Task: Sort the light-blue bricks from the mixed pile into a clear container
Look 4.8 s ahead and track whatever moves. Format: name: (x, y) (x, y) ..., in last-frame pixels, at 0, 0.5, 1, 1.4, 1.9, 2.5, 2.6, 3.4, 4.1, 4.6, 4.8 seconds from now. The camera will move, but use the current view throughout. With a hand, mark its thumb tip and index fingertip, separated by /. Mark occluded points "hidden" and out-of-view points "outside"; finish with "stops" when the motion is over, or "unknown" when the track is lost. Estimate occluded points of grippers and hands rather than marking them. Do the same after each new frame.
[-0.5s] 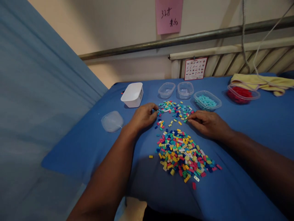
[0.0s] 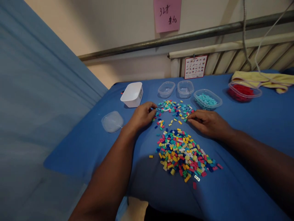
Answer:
light-blue brick: hidden hidden (166, 110) (183, 119) (189, 113) (203, 100) hidden hidden hidden hidden hidden
light-blue brick: hidden hidden hidden hidden hidden hidden hidden (160, 109) (184, 117) (208, 96) hidden
left hand: (155, 111)/(157, 109) (154, 115)/(158, 114) (168, 113)/(167, 111) (186, 119)/(184, 117) (174, 114)/(174, 113) (157, 115)/(159, 115) (156, 116)/(158, 115) (160, 110)/(161, 111) (190, 117)/(184, 117) (159, 107)/(162, 104) (160, 108)/(163, 107)
right hand: (190, 121)/(187, 121) (190, 122)/(187, 122) (190, 118)/(186, 115) (187, 122)/(183, 121) (191, 115)/(188, 114) (205, 105)/(201, 103) (197, 113)/(193, 112) (190, 119)/(186, 119) (186, 120)/(183, 118) (208, 99)/(208, 97) (212, 98)/(210, 94)

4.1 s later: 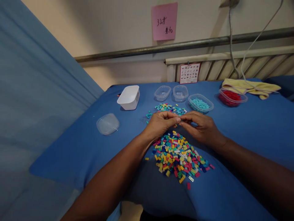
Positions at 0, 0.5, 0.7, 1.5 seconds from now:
light-blue brick: (180, 120) (201, 101) hidden hidden
left hand: (185, 120)/(179, 120) (156, 110)/(158, 108) (157, 111)/(159, 111) (157, 114)/(160, 114)
right hand: (182, 123)/(178, 121) (202, 103)/(201, 102) (205, 102)/(204, 99) (187, 120)/(183, 119)

